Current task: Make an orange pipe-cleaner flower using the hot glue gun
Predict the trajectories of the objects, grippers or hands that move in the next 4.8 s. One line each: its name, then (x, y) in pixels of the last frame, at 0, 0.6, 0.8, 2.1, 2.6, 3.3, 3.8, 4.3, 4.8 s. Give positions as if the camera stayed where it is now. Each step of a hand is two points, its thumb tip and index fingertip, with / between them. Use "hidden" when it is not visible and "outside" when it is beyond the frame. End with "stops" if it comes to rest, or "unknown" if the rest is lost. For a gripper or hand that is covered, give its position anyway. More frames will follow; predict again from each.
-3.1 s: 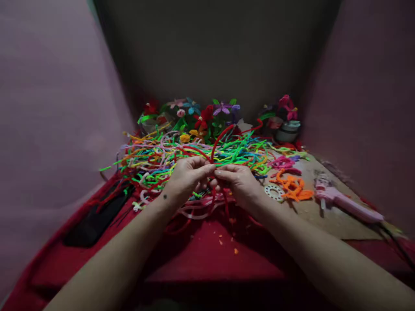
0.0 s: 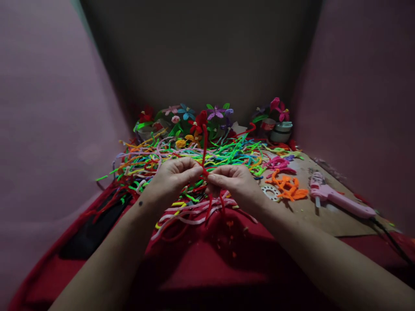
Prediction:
red pipe cleaner: (204, 164) (200, 176) (206, 178) (207, 179) (212, 172) (217, 168) (214, 169) (218, 174) (213, 169)
left hand: (205, 171)/(200, 179) (205, 179)/(204, 186) (204, 178)/(200, 187) (211, 172)/(208, 180) (212, 170)/(210, 174) (215, 178)/(213, 182) (210, 172)/(207, 170) (215, 186)/(219, 184) (218, 178)/(212, 178)
right hand: (206, 176)/(208, 185) (209, 180)/(199, 178) (207, 180)/(205, 186) (204, 183)/(207, 190) (209, 178)/(212, 180) (216, 170)/(218, 171) (213, 177)/(211, 176) (216, 178)/(212, 178) (214, 173)/(215, 177)

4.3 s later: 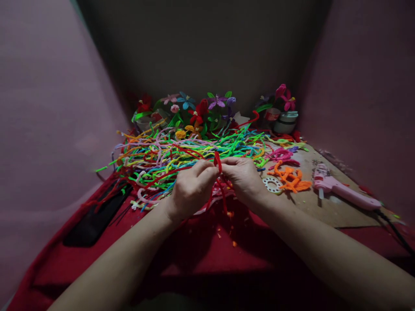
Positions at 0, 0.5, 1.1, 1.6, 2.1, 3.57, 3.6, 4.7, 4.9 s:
red pipe cleaner: (219, 164) (213, 159) (219, 160) (219, 161) (212, 159) (210, 162) (210, 161) (215, 168) (218, 166)
left hand: (216, 176)/(219, 175) (219, 168)/(212, 168) (218, 183)/(216, 177) (220, 167)/(219, 172) (211, 163)/(209, 164) (211, 171)/(209, 166) (212, 170)/(210, 166) (210, 176)/(208, 178) (211, 168)/(209, 167)
right hand: (217, 168)/(213, 168) (214, 163)/(216, 167) (220, 155)/(224, 161) (218, 157)/(221, 162) (209, 171)/(213, 177) (213, 169)/(216, 169) (213, 168)/(216, 168) (221, 153)/(223, 157) (219, 153)/(221, 158)

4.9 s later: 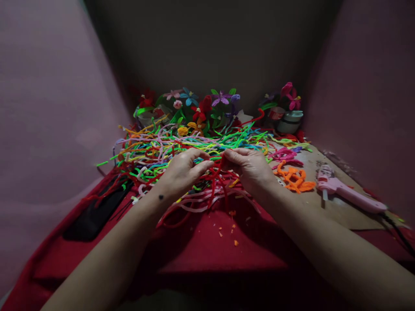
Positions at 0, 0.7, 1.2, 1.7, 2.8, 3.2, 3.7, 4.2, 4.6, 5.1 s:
red pipe cleaner: (222, 163) (221, 162) (209, 167) (215, 168) (213, 166) (218, 160) (227, 151) (224, 154) (216, 160) (214, 162)
left hand: (214, 165)/(212, 165) (221, 173)/(214, 181) (213, 156)/(210, 167) (215, 163)/(215, 165) (214, 161)/(213, 166) (212, 169)/(208, 176) (224, 166)/(217, 171) (223, 161)/(218, 163) (216, 162)/(214, 165) (212, 169)/(213, 168)
right hand: (224, 150)/(225, 156) (220, 153)/(221, 164) (207, 171)/(207, 182) (208, 172)/(211, 185) (211, 166)/(219, 178) (215, 161)/(223, 170) (221, 154)/(225, 158) (219, 158)/(224, 163) (214, 166)/(217, 169) (213, 173)/(215, 168)

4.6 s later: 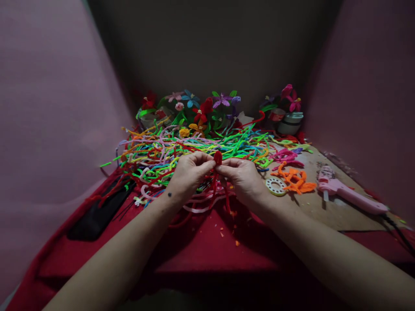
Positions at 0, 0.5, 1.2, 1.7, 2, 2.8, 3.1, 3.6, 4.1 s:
red pipe cleaner: (218, 161) (216, 163) (215, 163) (223, 157) (224, 158) (222, 160) (225, 158) stops
left hand: (217, 164)/(215, 166) (214, 169)/(215, 169) (220, 164)/(219, 166) (221, 166)/(218, 165) (224, 169)/(220, 168) (218, 168)/(215, 177) (216, 169)/(214, 175) (202, 151)/(206, 155) (217, 170)/(214, 178)
right hand: (216, 167)/(218, 170) (214, 173)/(217, 169) (213, 174)/(216, 172) (218, 163)/(224, 163) (219, 164)/(221, 165) (218, 164)/(217, 168) (219, 167)/(226, 170) (220, 161)/(231, 166) (223, 160)/(222, 163)

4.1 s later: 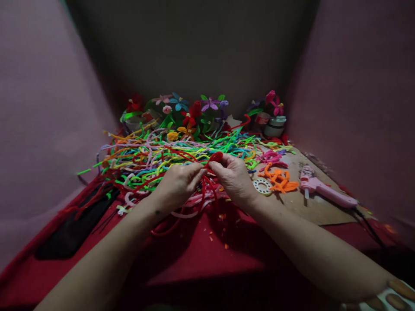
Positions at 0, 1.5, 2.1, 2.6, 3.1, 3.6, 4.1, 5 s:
red pipe cleaner: (215, 159) (273, 171) (268, 171) stops
red pipe cleaner: hidden hidden (188, 155) (177, 142) (208, 158) (210, 161) (200, 157) (196, 152)
left hand: (206, 174)/(203, 182) (239, 155)/(238, 154) (184, 154)/(185, 155) (184, 140)/(184, 143) (200, 152)/(197, 152) (213, 160)/(211, 157) (213, 159)/(213, 166) (211, 161)/(210, 166)
right hand: (211, 164)/(210, 167) (299, 162)/(294, 161) (216, 169)/(215, 174) (219, 161)/(214, 164) (226, 150)/(221, 158) (216, 160)/(211, 168) (216, 164)/(209, 176) (212, 172)/(212, 175)

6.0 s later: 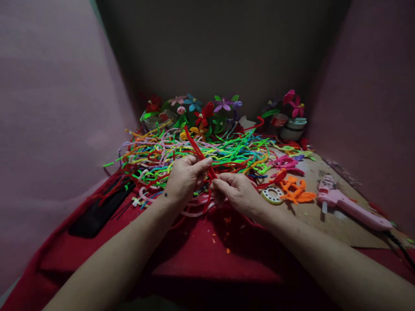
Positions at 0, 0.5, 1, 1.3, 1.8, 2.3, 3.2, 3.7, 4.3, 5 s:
red pipe cleaner: (201, 157) (209, 159) (209, 160) (210, 158) (216, 159) (215, 164) (217, 163) (213, 159) (212, 173) (218, 175)
left hand: (213, 158)/(205, 170) (222, 166)/(214, 173) (220, 166)/(213, 173) (220, 167)/(213, 178) (218, 176)/(216, 178) (217, 182)/(215, 186) (218, 174)/(216, 178) (216, 169)/(208, 177) (215, 179)/(213, 185) (217, 172)/(213, 180)
right hand: (213, 180)/(214, 194) (217, 178)/(216, 181) (217, 178)/(217, 183) (221, 176)/(220, 181) (220, 179)/(220, 183) (217, 185)/(219, 192) (220, 178)/(220, 184) (218, 177)/(221, 187) (219, 179)/(209, 176) (218, 180)/(216, 184)

